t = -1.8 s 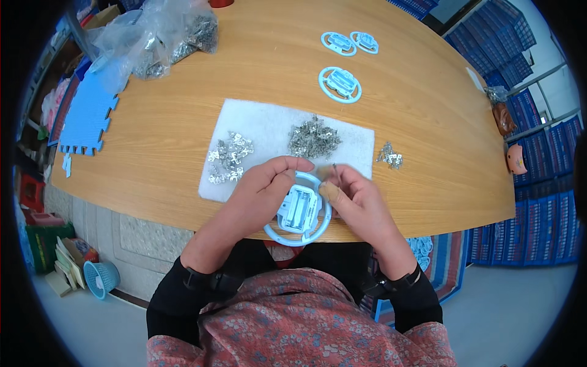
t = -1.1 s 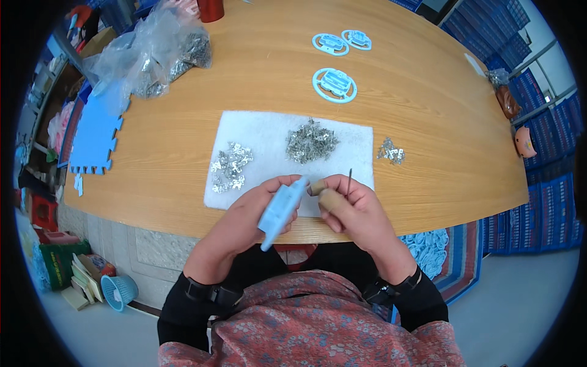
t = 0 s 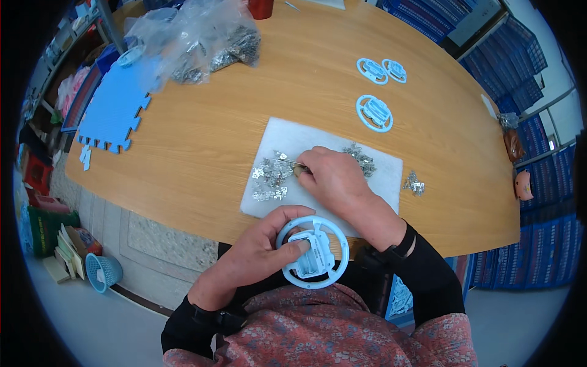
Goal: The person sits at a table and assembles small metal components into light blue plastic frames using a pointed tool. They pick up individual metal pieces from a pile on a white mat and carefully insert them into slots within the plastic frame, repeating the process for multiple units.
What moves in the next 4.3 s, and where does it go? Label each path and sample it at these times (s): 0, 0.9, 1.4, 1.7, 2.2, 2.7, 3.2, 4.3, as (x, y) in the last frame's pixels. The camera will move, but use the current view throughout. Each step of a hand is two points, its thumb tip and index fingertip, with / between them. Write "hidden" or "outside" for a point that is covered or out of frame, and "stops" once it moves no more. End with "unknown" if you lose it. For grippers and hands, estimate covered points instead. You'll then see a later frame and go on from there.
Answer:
light blue plastic wheel frame: (312, 252) (318, 234) (319, 230) (318, 230) (319, 229) (320, 229) (320, 230) (342, 252)
thin pointed metal tool: (295, 165) (360, 184) (348, 212) (340, 215) (347, 220) (347, 221) hidden (370, 218)
small metal contact plate: (293, 172) (331, 194) (324, 207) (322, 207) hidden hidden hidden hidden
left hand: (306, 245)/(313, 217) (320, 200)/(324, 200) (315, 197)/(319, 195) (315, 196)/(319, 195) (315, 196)/(320, 194) (317, 195)/(320, 195) (316, 195)/(320, 196) (329, 236)/(342, 217)
right hand: (304, 176)/(305, 166) (344, 199)/(344, 196) (337, 220)/(338, 209) (335, 220)/(335, 211) (345, 224)/(340, 202) (346, 225)/(340, 204) (350, 229)/(338, 214) (364, 226)/(357, 236)

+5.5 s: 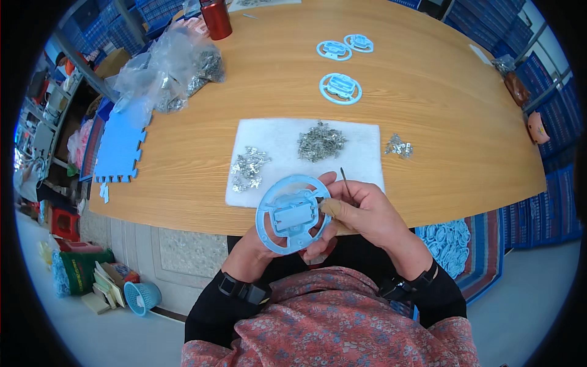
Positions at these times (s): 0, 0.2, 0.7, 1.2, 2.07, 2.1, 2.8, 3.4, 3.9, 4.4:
light blue plastic wheel frame: (293, 215) (308, 220) (332, 238) (445, 243) hidden hidden hidden hidden hidden hidden
light blue plastic wheel frame: (340, 88) (340, 88) (340, 88) (340, 88) (348, 89) (353, 92) (339, 194) (339, 207) (359, 206) (342, 212)
thin pointed metal tool: (346, 183) (356, 190) (385, 209) (414, 205) (449, 200) (445, 195) (385, 201) (401, 157) (401, 158) (380, 184)
small metal contact plate: hidden hidden hidden hidden hidden hidden hidden (394, 150) (379, 173) (368, 191)
left hand: (302, 190)/(334, 174) (318, 205)/(351, 188) (349, 222)/(373, 247) (357, 193)/(365, 193) (351, 101)/(347, 54) (355, 104)/(354, 52) (329, 167)/(335, 166) (337, 178)/(345, 178) (371, 182)/(368, 179) (362, 189)/(358, 187)
right hand: (322, 204)/(315, 202) (334, 211)/(328, 209) (365, 228)/(356, 232) (459, 251)/(453, 254) (439, 196)/(436, 187) (434, 193)/(431, 184) (373, 202)/(367, 195) (400, 160)/(401, 154) (384, 174)/(379, 175) (383, 192)/(379, 185)

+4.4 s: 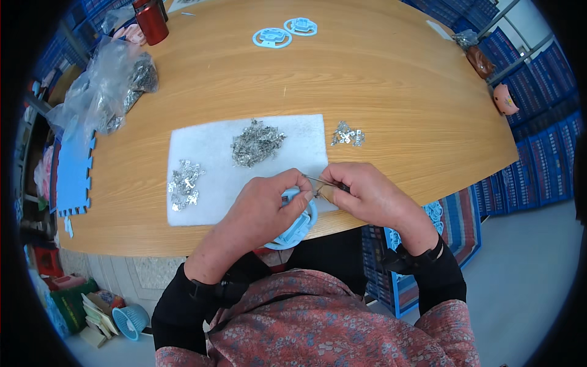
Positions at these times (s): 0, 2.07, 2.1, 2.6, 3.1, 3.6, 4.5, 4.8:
light blue plastic wheel frame: (290, 219) (283, 211) stops
small metal contact plate: (315, 194) (288, 188) (288, 189) (286, 188) (289, 188) stops
left hand: (307, 193)/(304, 190) (271, 186)/(286, 181) stops
right hand: (333, 193)/(328, 184) (315, 208)/(300, 193) (315, 208)/(299, 194) (318, 207)/(296, 194) (319, 205)/(300, 192) (313, 205)/(295, 191) (316, 204)/(300, 193) (321, 201)/(303, 193)

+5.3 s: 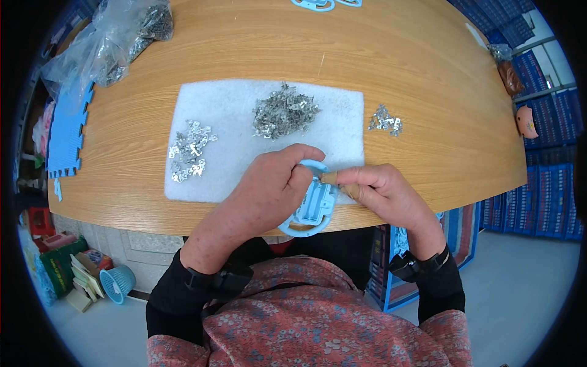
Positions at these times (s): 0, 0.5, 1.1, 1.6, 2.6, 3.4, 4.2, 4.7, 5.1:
light blue plastic wheel frame: (308, 199) (308, 200) (306, 200) (306, 199) (306, 199) (306, 198) (290, 200) stops
thin pointed metal tool: hidden hidden (339, 188) (339, 189) hidden (342, 185) (364, 193) hidden hidden
left hand: (298, 168)/(315, 161) (301, 169)/(314, 162) (296, 168)/(314, 162) (297, 166)/(314, 159) (298, 165)/(313, 159) (295, 166)/(312, 160) (301, 178)/(328, 165) (291, 171)/(320, 155) (292, 172)/(319, 147)
right hand: (349, 188)/(329, 179) (344, 187)/(325, 180) (350, 192)/(338, 183) (347, 193)/(337, 181) (349, 201)/(329, 180) (353, 199)/(345, 174) (348, 202)/(338, 179) (338, 197)/(337, 176) (329, 202)/(325, 181)

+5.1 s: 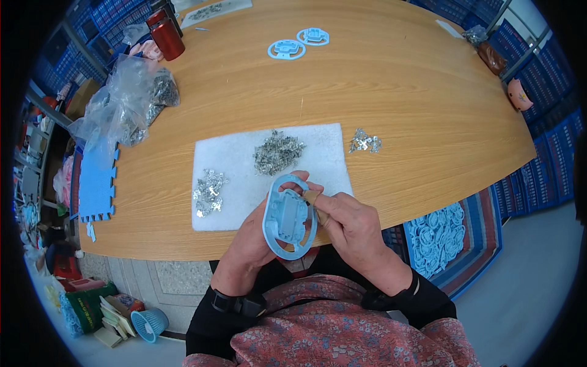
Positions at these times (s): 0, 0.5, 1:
light blue plastic wheel frame: (290, 217) (285, 212) (321, 225)
left hand: (282, 194)/(305, 174) (287, 196)/(304, 174) (301, 223)/(305, 191)
right hand: (320, 216)/(312, 199) (318, 220)/(308, 202) (345, 225)/(343, 222)

